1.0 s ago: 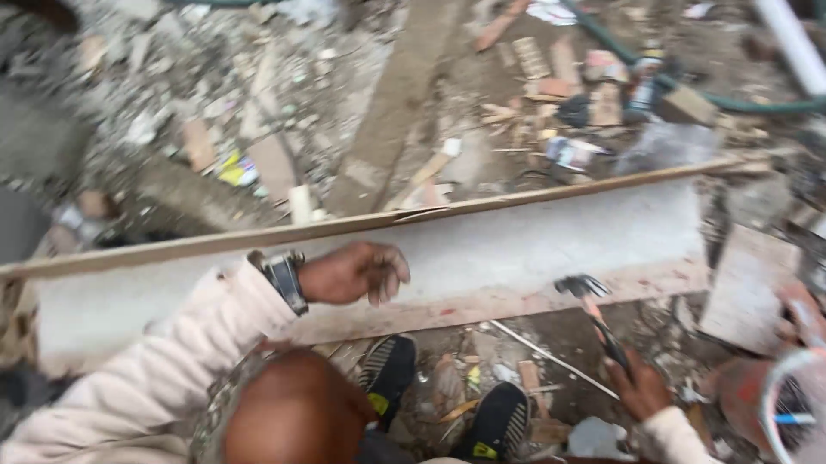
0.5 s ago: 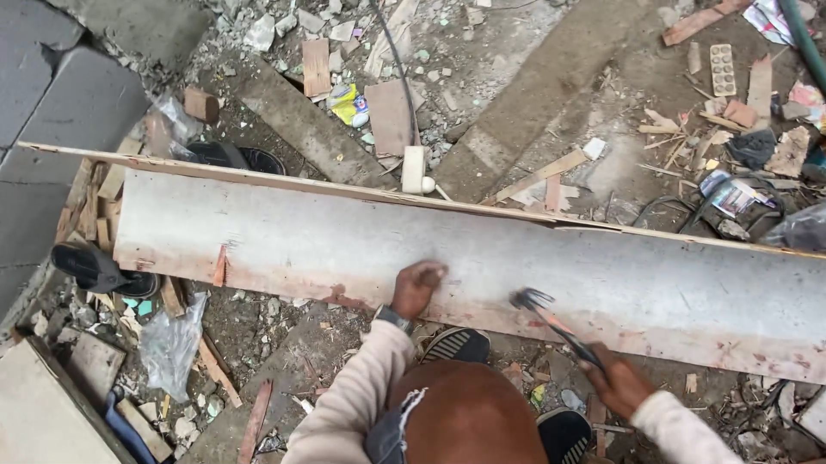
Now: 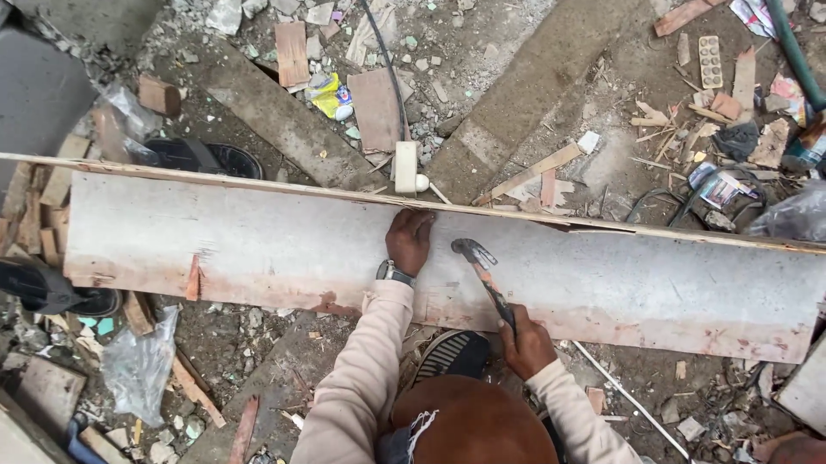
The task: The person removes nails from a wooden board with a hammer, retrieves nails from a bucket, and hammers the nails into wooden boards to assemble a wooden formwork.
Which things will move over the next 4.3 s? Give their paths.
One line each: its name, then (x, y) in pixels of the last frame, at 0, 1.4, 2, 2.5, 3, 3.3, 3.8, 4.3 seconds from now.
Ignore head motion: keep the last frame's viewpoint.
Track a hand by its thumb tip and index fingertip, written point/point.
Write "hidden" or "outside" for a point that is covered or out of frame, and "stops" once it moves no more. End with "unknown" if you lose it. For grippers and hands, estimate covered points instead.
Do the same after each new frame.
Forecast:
claw hammer with black grip: (487, 280) (457, 263) (481, 260) (468, 249) (470, 259) (458, 249) (459, 294) (455, 251)
left hand: (427, 220)/(429, 213) (417, 224)/(421, 215) (391, 228)/(385, 219) (392, 182)/(367, 188) (383, 169)/(357, 186) (380, 164)/(360, 178) stops
right hand: (502, 323)/(507, 311) (473, 298)/(481, 287) (491, 301)/(499, 287) (485, 287)/(490, 276) (479, 295)/(486, 285) (476, 286)/(483, 278) (473, 306)/(480, 293) (474, 289)/(481, 284)

